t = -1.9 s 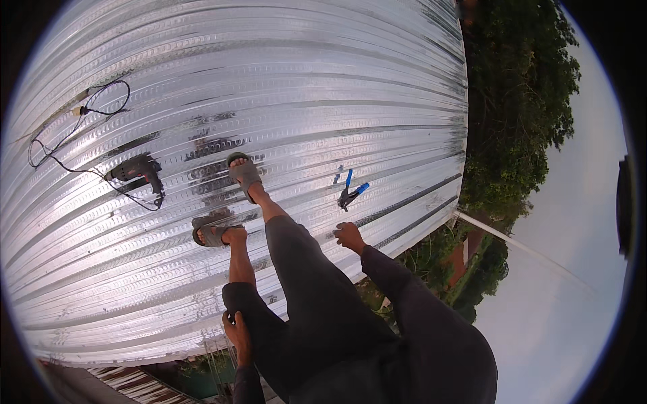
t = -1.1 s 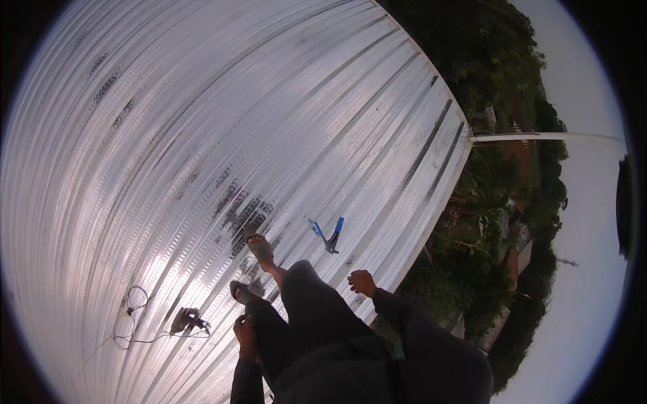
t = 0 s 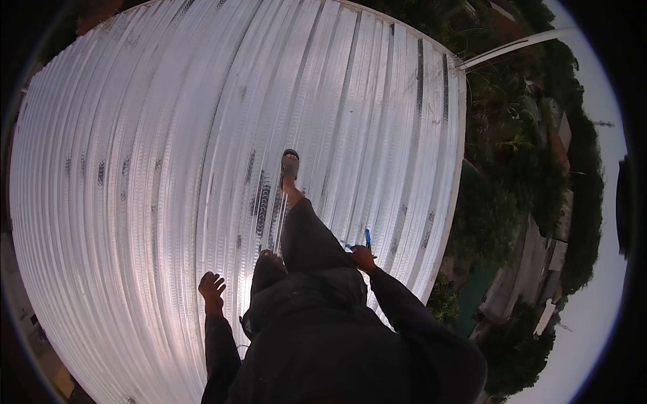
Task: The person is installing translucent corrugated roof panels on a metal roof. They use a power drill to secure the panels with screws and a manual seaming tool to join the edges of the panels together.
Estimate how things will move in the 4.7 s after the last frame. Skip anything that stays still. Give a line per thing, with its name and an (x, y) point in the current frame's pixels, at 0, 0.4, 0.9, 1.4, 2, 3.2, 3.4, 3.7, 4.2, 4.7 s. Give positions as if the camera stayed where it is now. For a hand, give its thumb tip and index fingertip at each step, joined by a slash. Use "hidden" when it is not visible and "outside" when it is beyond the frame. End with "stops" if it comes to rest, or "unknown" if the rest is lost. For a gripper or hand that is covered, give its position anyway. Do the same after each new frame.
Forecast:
small clear plastic bag: hidden hidden hidden (248, 94) (233, 95) (236, 131) (239, 131) stops
left hand: (211, 273)/(213, 271) (237, 219)/(231, 219) (253, 162)/(243, 162) (245, 141)/(235, 144) (222, 124)/(229, 128) (231, 120)/(237, 120) (235, 118)/(240, 118) (236, 114)/(243, 112) (234, 113)/(241, 114) (231, 118)/(239, 117)
right hand: (345, 254)/(349, 249) (316, 144)/(319, 144) (258, 126)/(263, 124) (247, 104)/(250, 102) (236, 96)/(239, 96) (242, 108)/(241, 107) (241, 107)/(240, 105) (238, 108)/(239, 109) (230, 105)/(232, 103) (223, 104)/(225, 101)

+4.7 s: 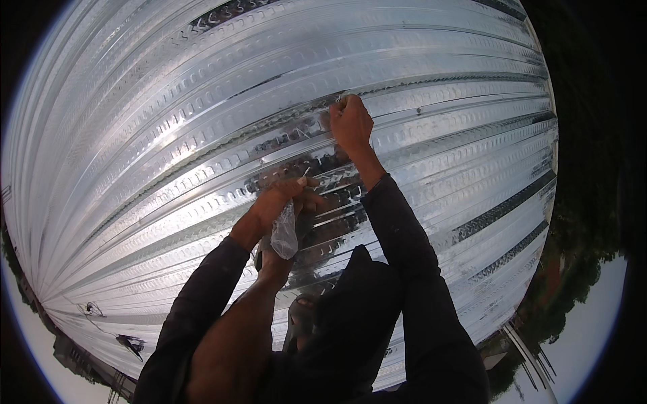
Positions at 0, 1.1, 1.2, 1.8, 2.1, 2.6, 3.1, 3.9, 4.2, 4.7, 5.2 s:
small clear plastic bag: (284, 232) (296, 223) (297, 223) (317, 218) (312, 222) (304, 219) (293, 217) (301, 218) (298, 215) (298, 219) (279, 217)
bunch of silver rivets: (304, 176) (312, 176) (312, 176) (319, 168) (319, 177) (311, 170) (306, 171) (306, 172) (304, 169) (307, 171) (286, 173)
left hand: (303, 179)/(317, 187) (312, 180)/(316, 185) (311, 178)/(316, 184) (314, 172)/(325, 176) (316, 180)/(325, 187) (310, 175)/(314, 183) (302, 175)/(308, 180) (305, 179)/(308, 184) (304, 181)/(304, 183) (304, 189)/(308, 192) (287, 178)/(293, 183)
right hand: (332, 110)/(342, 109) (374, 151)/(380, 152) (373, 150)/(378, 152) (317, 190)/(321, 181) (359, 162)/(367, 160) (351, 155)/(357, 149) (329, 166)/(331, 156) (318, 180)/(313, 172) (322, 184)/(312, 177) (315, 188)/(310, 180) (306, 137)/(309, 131)

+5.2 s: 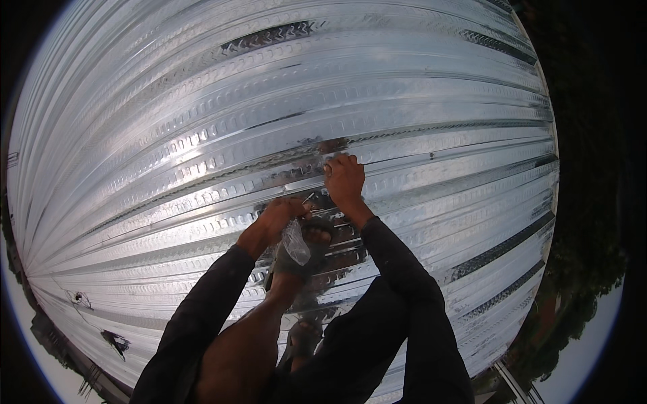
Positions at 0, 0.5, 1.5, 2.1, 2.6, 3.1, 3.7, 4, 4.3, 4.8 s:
small clear plastic bag: (295, 242) (296, 239) hidden hidden hidden hidden hidden hidden outside outside
bunch of silver rivets: (306, 202) (313, 191) hidden hidden hidden hidden hidden hidden outside outside
right hand: (326, 170)/(329, 164) (329, 168)/(332, 165) outside unknown

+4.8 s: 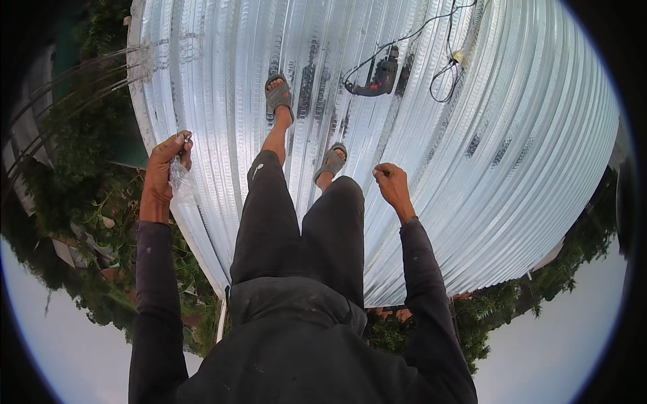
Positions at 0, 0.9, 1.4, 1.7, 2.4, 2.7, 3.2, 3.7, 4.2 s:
dark corded power drill: (383, 76) (383, 76) (383, 76) (384, 75) (401, 107) (395, 133) (318, 157) (311, 163) (310, 164)
small clear plastic bag: (181, 182) (316, 47) (319, 51) (310, 44) stops
left hand: (178, 136)/(189, 135) (313, 29)/(317, 30) (311, 38)/(315, 39) (306, 34)/(304, 32) (300, 121)/(299, 116) (315, 128)/(314, 127) (321, 138)/(330, 145) (316, 152)/(323, 158) (315, 152)/(323, 158)
right hand: (375, 172)/(375, 170) (321, 40)/(321, 36) (388, 94)/(387, 96) (381, 85)/(379, 82) (406, 121)/(414, 115) (402, 154)/(410, 149) (342, 171)/(336, 164) (330, 182)/(325, 173) (327, 181)/(323, 172)

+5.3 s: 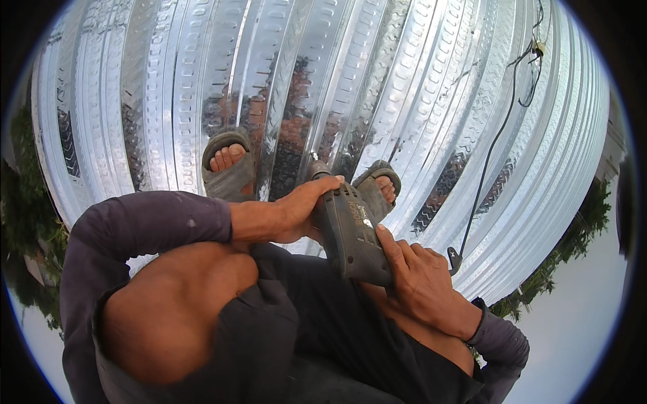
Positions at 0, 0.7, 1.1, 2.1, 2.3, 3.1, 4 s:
dark corded power drill: (351, 230) (353, 235) (359, 236) (466, 41) (486, 50) (474, 46) (479, 52)
left hand: (342, 179)/(353, 201) (342, 180)/(353, 209) (346, 182)/(358, 213) (172, 100)/(174, 93) (151, 193)/(149, 187) (223, 280)/(212, 286) (197, 138)/(166, 134)
right hand: (378, 283)/(380, 228) (385, 292)/(389, 232) (403, 287)/(397, 237) (476, 93)/(488, 64) (479, 83)/(491, 61) (465, 84)/(486, 65) outside

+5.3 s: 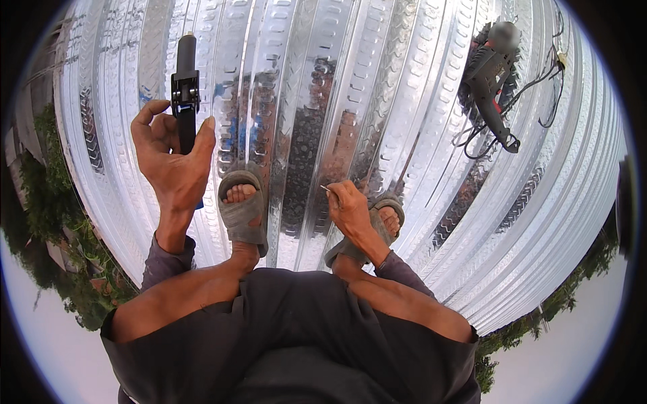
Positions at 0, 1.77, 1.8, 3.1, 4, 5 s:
blue-handled hand riveter: (186, 106) (331, 238) (330, 237) (330, 229) (325, 219) (328, 222)
left hand: (206, 121)/(167, 103) (319, 188)/(325, 197) (321, 187)/(327, 198) (315, 215)/(321, 226) (310, 224)/(324, 235) (317, 233)/(327, 235)
right hand: (332, 194)/(330, 188) (331, 208)/(326, 211) (326, 209)/(322, 211) (319, 193)/(322, 202) (304, 237)/(336, 223) (311, 237)/(326, 240)

